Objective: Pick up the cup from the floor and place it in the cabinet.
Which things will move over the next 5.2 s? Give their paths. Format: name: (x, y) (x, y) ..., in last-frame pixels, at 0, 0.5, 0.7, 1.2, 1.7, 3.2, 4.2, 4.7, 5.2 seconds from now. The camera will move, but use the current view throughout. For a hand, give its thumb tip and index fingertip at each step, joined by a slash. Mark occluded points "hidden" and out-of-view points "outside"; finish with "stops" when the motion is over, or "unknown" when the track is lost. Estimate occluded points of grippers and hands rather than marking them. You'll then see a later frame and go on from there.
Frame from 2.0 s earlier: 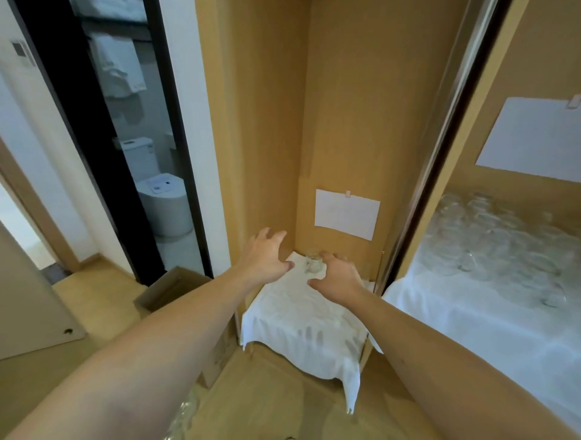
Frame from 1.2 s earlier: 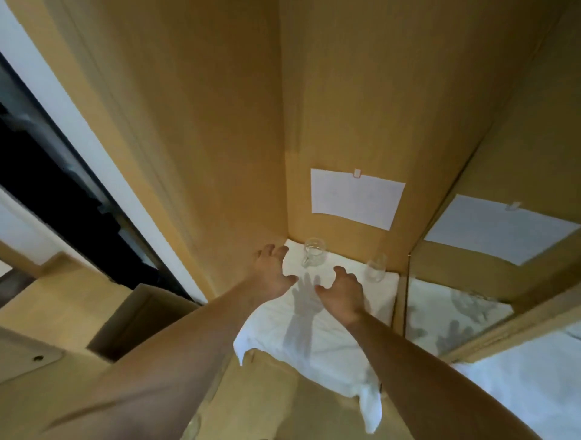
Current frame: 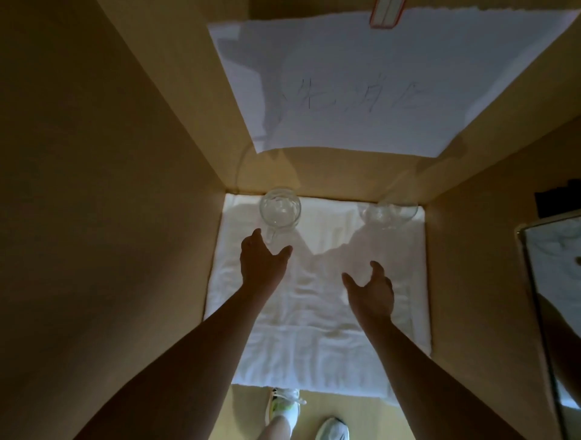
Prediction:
dimpled glass mug with handle: (281, 210) (291, 216) (320, 221) (333, 226) (337, 236) hidden hidden hidden hidden
smooth clear glass tumbler: (389, 211) (389, 211) (389, 211) (395, 210) (398, 257) hidden hidden hidden hidden
left hand: (290, 245)/(256, 229) (298, 236)/(298, 239) (314, 237)/(313, 244) (331, 240)/(329, 249) (336, 250)/(333, 263) unknown
right hand: (343, 273)/(373, 262) (342, 276)/(370, 268) (352, 260)/(385, 254) (372, 214)/(401, 209) (371, 264)/(409, 257) unknown

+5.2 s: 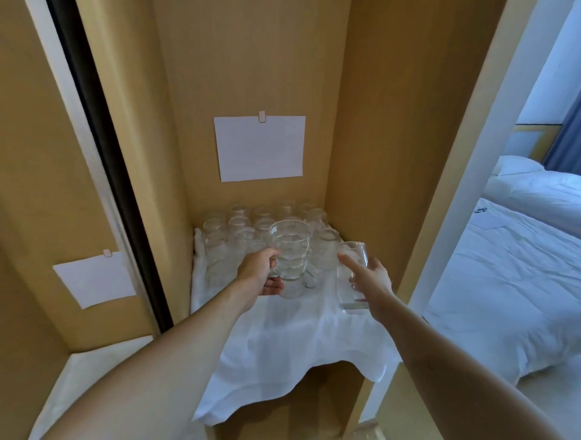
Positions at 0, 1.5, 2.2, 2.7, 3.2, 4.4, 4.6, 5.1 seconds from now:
dimpled glass mug with handle: (290, 249) (291, 236) (300, 219) (346, 207) (370, 254) (352, 271) stops
smooth clear glass tumbler: (352, 276) (313, 258) (321, 260) stops
left hand: (277, 251)/(272, 267) (272, 246)/(272, 260) (282, 227)/(284, 242) (327, 213)/(330, 229) (314, 240)/(308, 232) (298, 262)/(288, 239) (297, 260)/(288, 237) (264, 240)/(255, 216)
right hand: (341, 252)/(357, 259) (324, 272)/(313, 250) (318, 229)/(319, 221) (351, 206)/(330, 212) (350, 258)/(358, 229) (335, 280)/(343, 247) (332, 277)/(340, 245) (290, 247)/(299, 218)

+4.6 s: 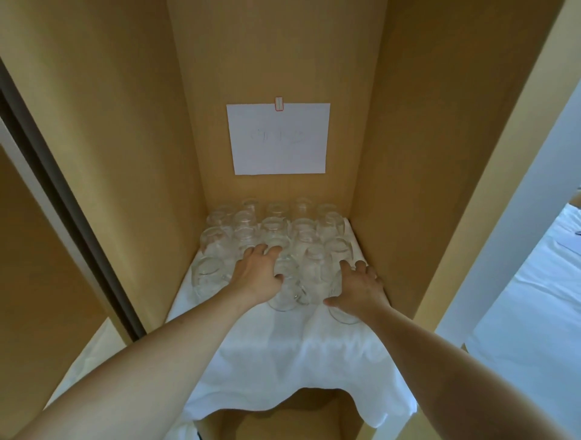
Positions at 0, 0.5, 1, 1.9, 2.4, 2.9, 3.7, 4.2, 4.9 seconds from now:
dimpled glass mug with handle: (221, 220) (221, 220) (221, 220) (225, 216) (226, 214) (229, 213) (219, 164) (219, 151) (220, 135)
smooth clear glass tumbler: (250, 209) (250, 209) (250, 209) (250, 209) (245, 207) (250, 204) (284, 161) (298, 151) (320, 164)
left hand: (282, 272)/(278, 244) (241, 246)/(239, 217) (226, 233)/(223, 213) (234, 204)/(229, 197) (234, 222)/(232, 203) (234, 222)/(236, 204) (234, 170)/(210, 149) (215, 143)/(203, 151) (207, 131)/(227, 139)
right hand: (324, 298)/(344, 261) (273, 257)/(293, 225) (250, 241)/(265, 214) (251, 207)/(256, 195) (245, 219)/(249, 204) (246, 214)/(251, 201) (261, 166)/(290, 150) (275, 161)/(321, 158) (279, 156)/(322, 167)

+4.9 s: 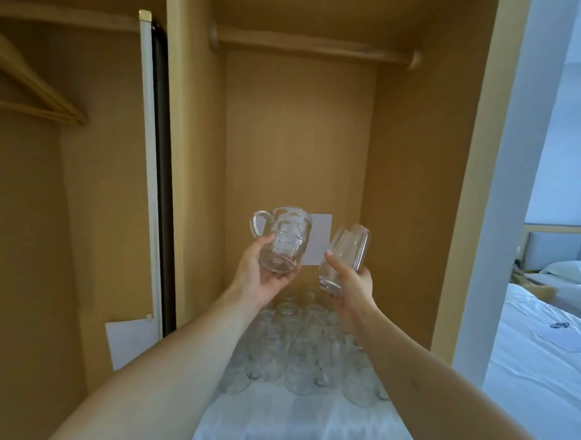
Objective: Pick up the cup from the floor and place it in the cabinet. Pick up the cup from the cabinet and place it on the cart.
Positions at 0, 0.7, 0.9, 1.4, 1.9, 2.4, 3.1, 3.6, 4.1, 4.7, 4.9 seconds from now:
dimpled glass mug with handle: (284, 239) (326, 269) (330, 276) (392, 326) outside outside hidden outside outside hidden hidden
smooth clear glass tumbler: (344, 259) (374, 288) (386, 298) (483, 385) outside hidden hidden hidden hidden hidden hidden
left hand: (282, 238)/(283, 241) (334, 272)/(340, 271) (338, 278)/(348, 279) (364, 289)/(420, 331) outside outside unknown
right hand: (323, 253)/(342, 260) (354, 292)/(374, 291) (362, 300)/(387, 298) (443, 375)/(489, 384) outside unknown

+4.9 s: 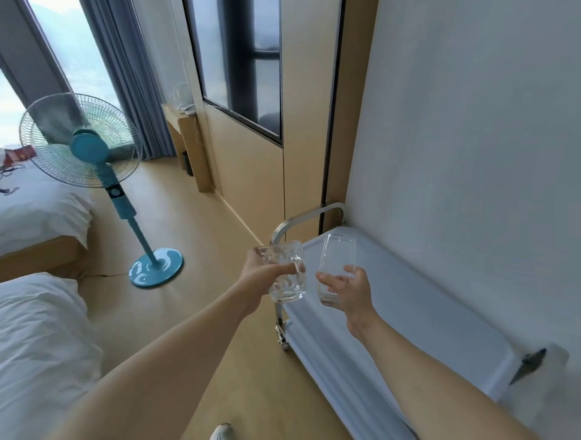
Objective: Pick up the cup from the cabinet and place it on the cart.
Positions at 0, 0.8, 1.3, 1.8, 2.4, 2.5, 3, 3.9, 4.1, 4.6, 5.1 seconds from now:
dimpled glass mug with handle: (285, 271) (302, 242) (327, 233) (344, 227) (348, 226) stops
smooth clear glass tumbler: (337, 268) (325, 249) (351, 241) (366, 232) (368, 228) (368, 228) (367, 231) (313, 240) (290, 244) (265, 263) (268, 311)
left hand: (305, 269)/(275, 255) (308, 238)/(296, 223) (335, 236)/(325, 216) (349, 235)/(340, 216) (353, 232)/(344, 215) (354, 233)/(344, 215) (357, 232)/(342, 213) (310, 250)/(316, 233) (292, 252)/(301, 235) (269, 270)/(280, 253) (271, 312)/(279, 297)
right hand: (318, 272)/(343, 266) (318, 255)/(347, 263) (339, 253)/(363, 260) (351, 248)/(373, 251) (351, 247)/(372, 248) (351, 248)/(373, 248) (351, 249)/(372, 250) (304, 257)/(329, 259) (285, 262)/(310, 264) (260, 282)/(288, 285) (260, 325)/(283, 324)

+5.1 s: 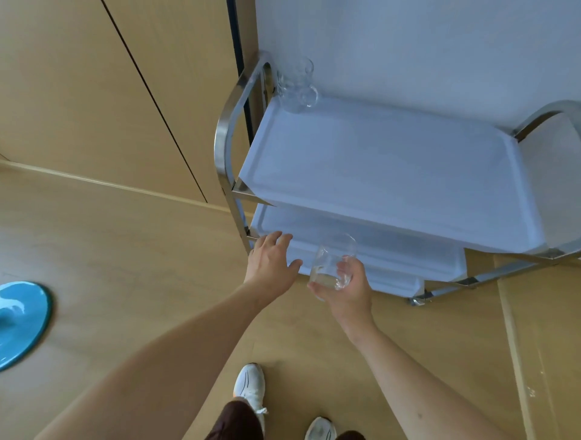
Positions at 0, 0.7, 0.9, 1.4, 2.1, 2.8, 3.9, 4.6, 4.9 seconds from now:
smooth clear glass tumbler: (332, 262) (315, 244) (311, 236) (306, 211) (298, 174) (288, 154) (287, 174) hidden hidden
left hand: (297, 258)/(286, 233) (296, 233)/(288, 213) (290, 227)/(282, 209) (287, 208)/(281, 197) (289, 204)/(284, 201) (289, 204)/(284, 203) (290, 206)/(284, 207) (307, 245)/(300, 235) (363, 233)/(352, 212)
right hand: (306, 284)/(335, 259) (299, 250)/(322, 229) (295, 239)/(316, 220) (292, 216)/(313, 196) (285, 180)/(306, 161) (277, 161)/(299, 142) (304, 210)/(309, 198) (326, 265)/(333, 245) (376, 265)/(391, 240)

